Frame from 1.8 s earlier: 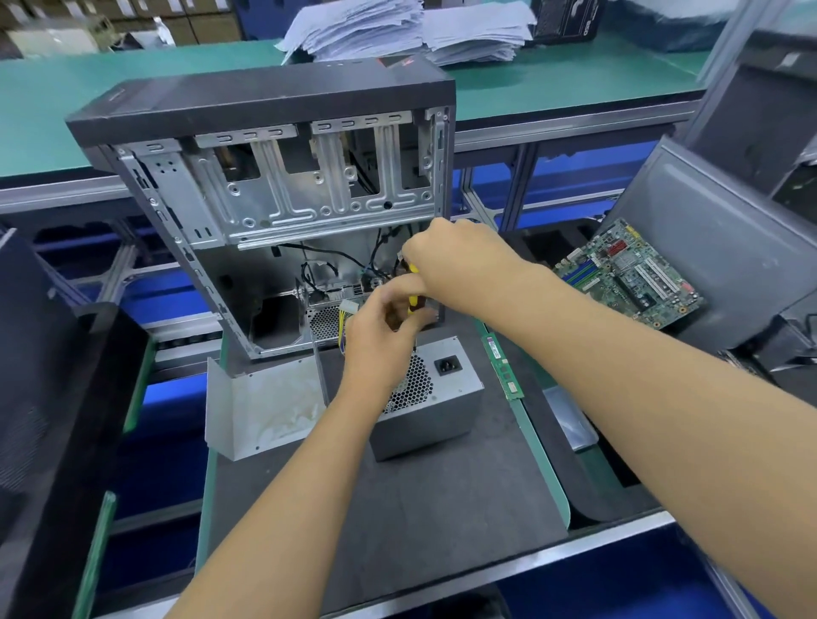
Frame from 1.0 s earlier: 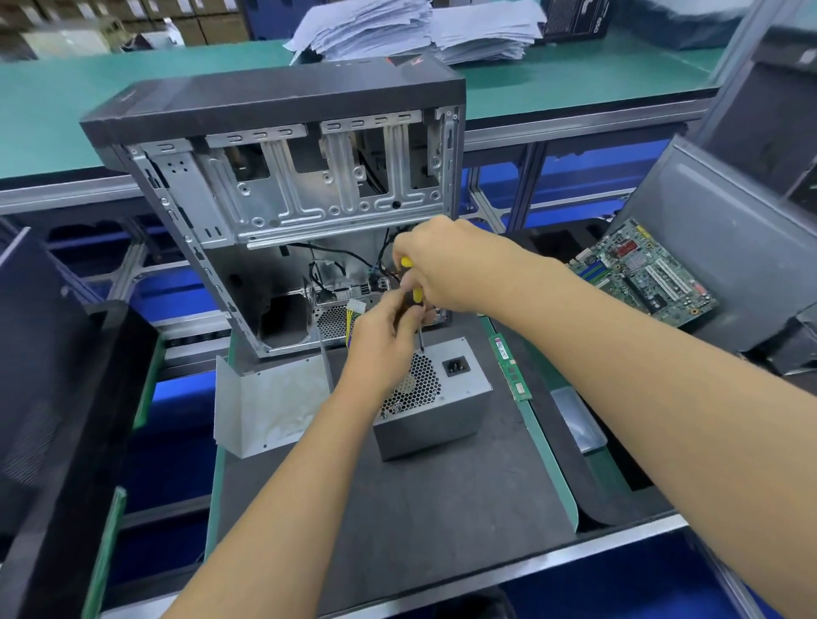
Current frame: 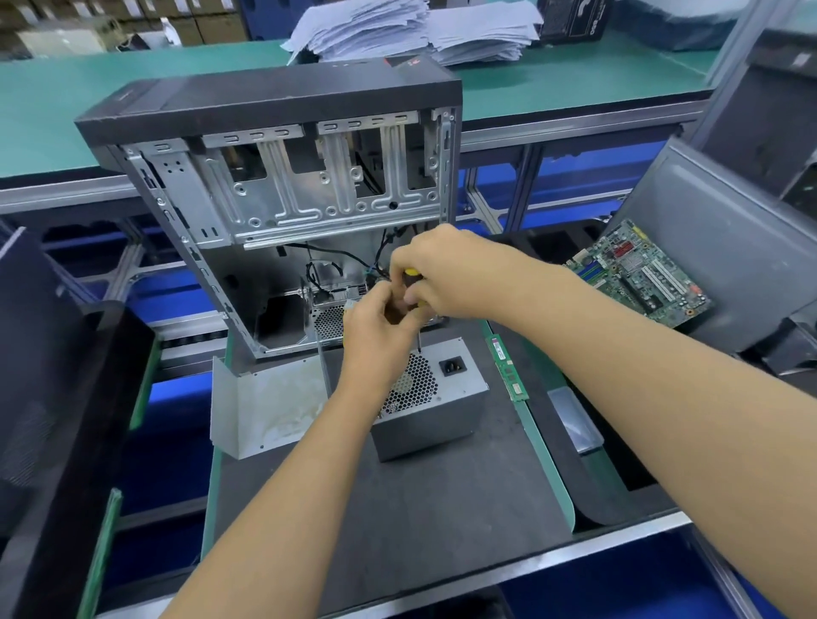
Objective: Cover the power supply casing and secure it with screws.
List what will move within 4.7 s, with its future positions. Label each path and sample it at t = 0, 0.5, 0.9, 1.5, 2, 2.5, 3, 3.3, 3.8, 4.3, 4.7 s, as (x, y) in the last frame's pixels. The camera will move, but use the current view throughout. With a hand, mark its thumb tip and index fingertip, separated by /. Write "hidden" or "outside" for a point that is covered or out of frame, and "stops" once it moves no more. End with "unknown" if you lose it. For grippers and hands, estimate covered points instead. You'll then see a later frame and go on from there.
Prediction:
yellow and black screwdriver: (412, 281) (414, 297) (419, 297) (419, 312) (418, 312) (427, 308) (422, 331) (421, 317) stops
left hand: (426, 307)/(410, 311) (430, 309)/(413, 312) (454, 379)/(416, 317) (441, 419)/(410, 353) stops
right hand: (405, 298)/(398, 287) (396, 267)/(424, 262) (406, 286)/(418, 264) (415, 304)/(412, 299) (415, 312)/(421, 282) (429, 303)/(428, 286) (411, 315)/(428, 284) (404, 290)/(414, 276) (417, 300)/(431, 294) (428, 294)/(428, 292) (428, 302)/(428, 288)

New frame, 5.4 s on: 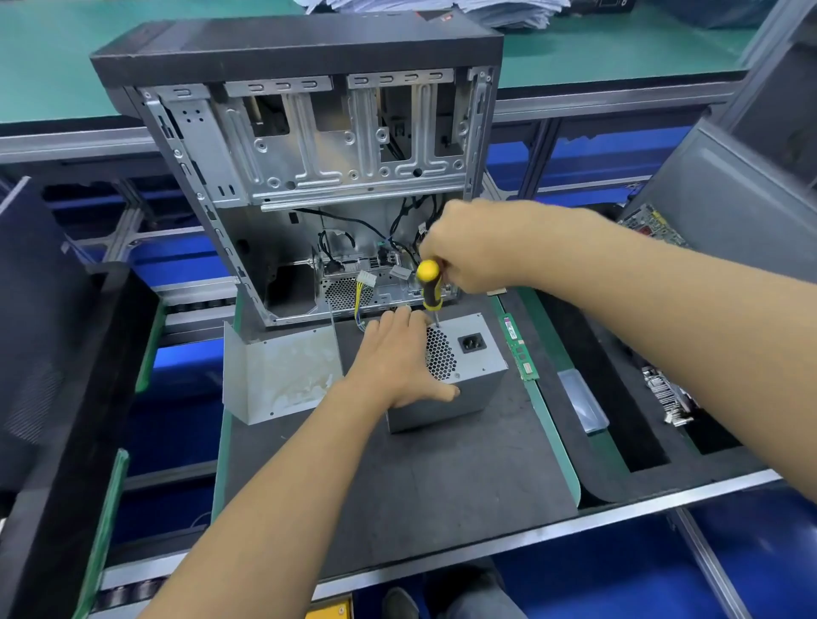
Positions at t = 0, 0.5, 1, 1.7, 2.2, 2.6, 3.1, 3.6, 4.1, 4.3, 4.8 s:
yellow and black screwdriver: (431, 291) (446, 348) (459, 402) (422, 328) (477, 265) (461, 267) (460, 270) (437, 266) (452, 282) stops
grey power supply unit: (446, 374) (431, 400) (432, 377) (442, 375) stops
left hand: (459, 393)/(427, 328) (449, 377)/(434, 309) (474, 395)/(452, 302) (444, 300)/(444, 323) (421, 322)/(426, 313) (425, 321)/(432, 321) (429, 322)/(435, 320) (441, 320)/(434, 325) (467, 351)/(438, 322) (469, 396)/(430, 321) (465, 389)/(433, 322)
right hand: (451, 259)/(446, 264) (425, 339)/(414, 295) (468, 317)/(444, 268) (449, 303)/(440, 295) (455, 293)/(454, 293) (446, 298)/(447, 300) (445, 298)/(447, 299) (418, 282)/(433, 213) (455, 266)/(433, 277) (445, 247)/(432, 257) (456, 265)/(448, 252)

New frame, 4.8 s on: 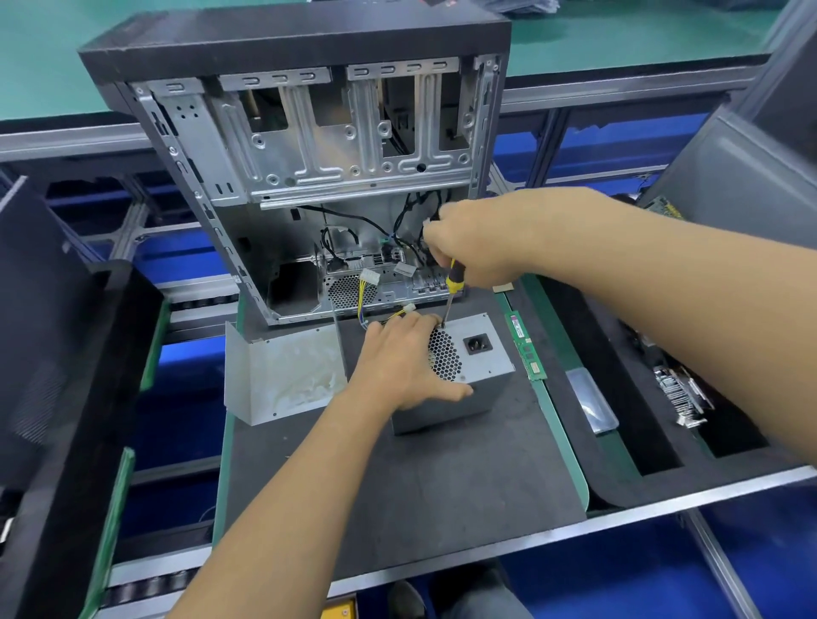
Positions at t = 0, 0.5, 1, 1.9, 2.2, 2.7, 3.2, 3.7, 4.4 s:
yellow and black screwdriver: (454, 281) (458, 293) (454, 294) (466, 276) (479, 299) (469, 341) (465, 341) (462, 344) (391, 372)
left hand: (471, 392)/(438, 322) (470, 390)/(437, 321) (471, 390)/(436, 323) (460, 364)/(417, 292) (394, 399)/(386, 380) (396, 399)/(399, 395) (398, 397)/(402, 396) (397, 396)/(401, 391) (396, 395)/(396, 395)
right hand: (462, 265)/(453, 251) (442, 276)/(478, 260) (440, 259)/(465, 252) (457, 257)/(472, 264) (498, 272)/(500, 288) (486, 312)/(480, 328) (483, 311)/(477, 327) (475, 319)/(475, 331) (368, 341)/(368, 333)

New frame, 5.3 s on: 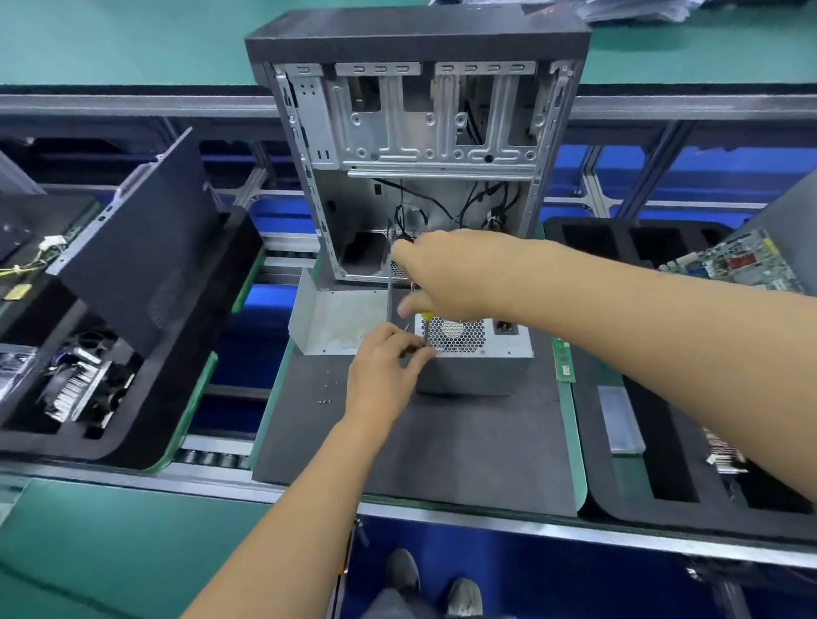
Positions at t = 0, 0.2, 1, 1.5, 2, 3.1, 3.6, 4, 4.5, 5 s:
yellow and black screwdriver: (426, 315) (432, 311) (425, 310) (429, 297) (422, 284) (434, 298) (433, 303) (436, 292) (424, 299) (430, 296)
left hand: (432, 347)/(424, 348) (427, 347)/(421, 349) (454, 321)/(441, 307) (446, 313)/(439, 303) (441, 309)/(429, 304) (438, 314)/(433, 313) (454, 315)/(446, 303) (440, 313)/(441, 298) (452, 314)/(438, 297) (454, 316)/(436, 269)
right hand: (402, 303)/(418, 276) (428, 285)/(428, 290) (408, 273)/(453, 275) (411, 271)/(448, 263) (429, 287)/(411, 255) (443, 290)/(423, 281) (423, 280)/(430, 271) (446, 278)/(416, 277) (420, 274)/(422, 268) (410, 267)/(435, 259)

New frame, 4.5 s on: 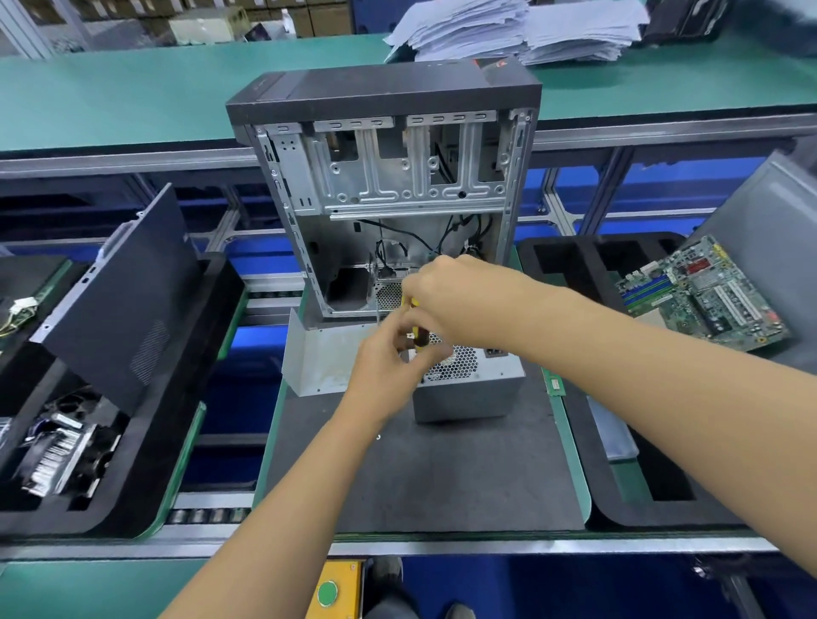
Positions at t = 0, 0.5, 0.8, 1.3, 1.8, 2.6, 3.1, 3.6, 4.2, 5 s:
yellow and black screwdriver: (417, 332) (421, 329) (424, 316) (578, 372) (516, 404) stops
grey power supply unit: (465, 375) (465, 375) (465, 375) (467, 371) (462, 367) (447, 402) stops
grey metal power supply cover: (324, 357) (324, 357) (324, 357) (324, 357) (324, 357) (324, 357) (338, 355) (327, 328) (474, 299) (473, 326)
left hand: (446, 344)/(431, 330) (447, 346)/(426, 303) (442, 344)/(429, 295) (464, 396)/(449, 311) (445, 441)/(452, 360) (333, 391)/(317, 388) (296, 330)/(300, 354) (268, 342)/(275, 353) (433, 347)/(441, 339) (354, 334)/(375, 349)
right hand: (413, 310)/(414, 304) (403, 304)/(424, 294) (408, 324)/(421, 300) (584, 374)/(596, 387) (555, 385)/(548, 400) (462, 330)/(470, 330) (454, 298)/(465, 318) (380, 276)/(379, 293) (466, 329)/(492, 245) (491, 391)/(480, 266)

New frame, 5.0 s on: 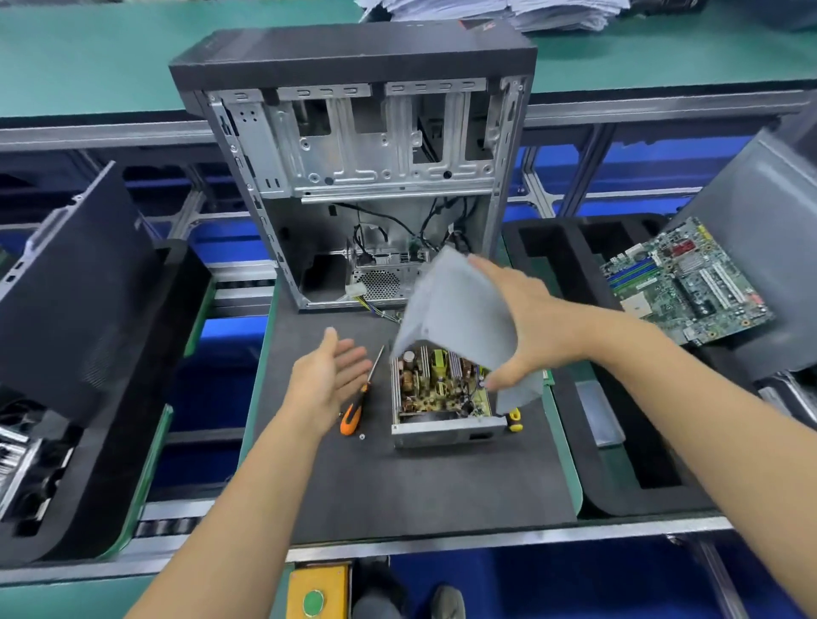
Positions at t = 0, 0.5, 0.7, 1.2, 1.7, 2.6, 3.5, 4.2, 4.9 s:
grey power supply unit: (444, 396) (444, 396) (444, 396) (444, 396) (444, 396) (443, 430) (446, 426) (438, 425) (438, 425)
grey metal power supply cover: (462, 319) (442, 370) (442, 371) (439, 380) stops
left hand: (333, 330)/(357, 345) (380, 342)/(383, 365) (388, 352)/(392, 370) (400, 380)/(404, 393) (395, 365)/(398, 377) (399, 380)/(414, 383) (401, 380)/(413, 383) (290, 410)/(298, 410) (295, 439)/(300, 439)
right hand: (485, 391)/(470, 254) (475, 428)/(420, 328) (468, 430)/(416, 333) (464, 437)/(415, 346) (468, 358)/(501, 322) (481, 368)/(471, 364) (479, 367)/(473, 365) (476, 345)/(483, 326) (336, 400)/(340, 399)

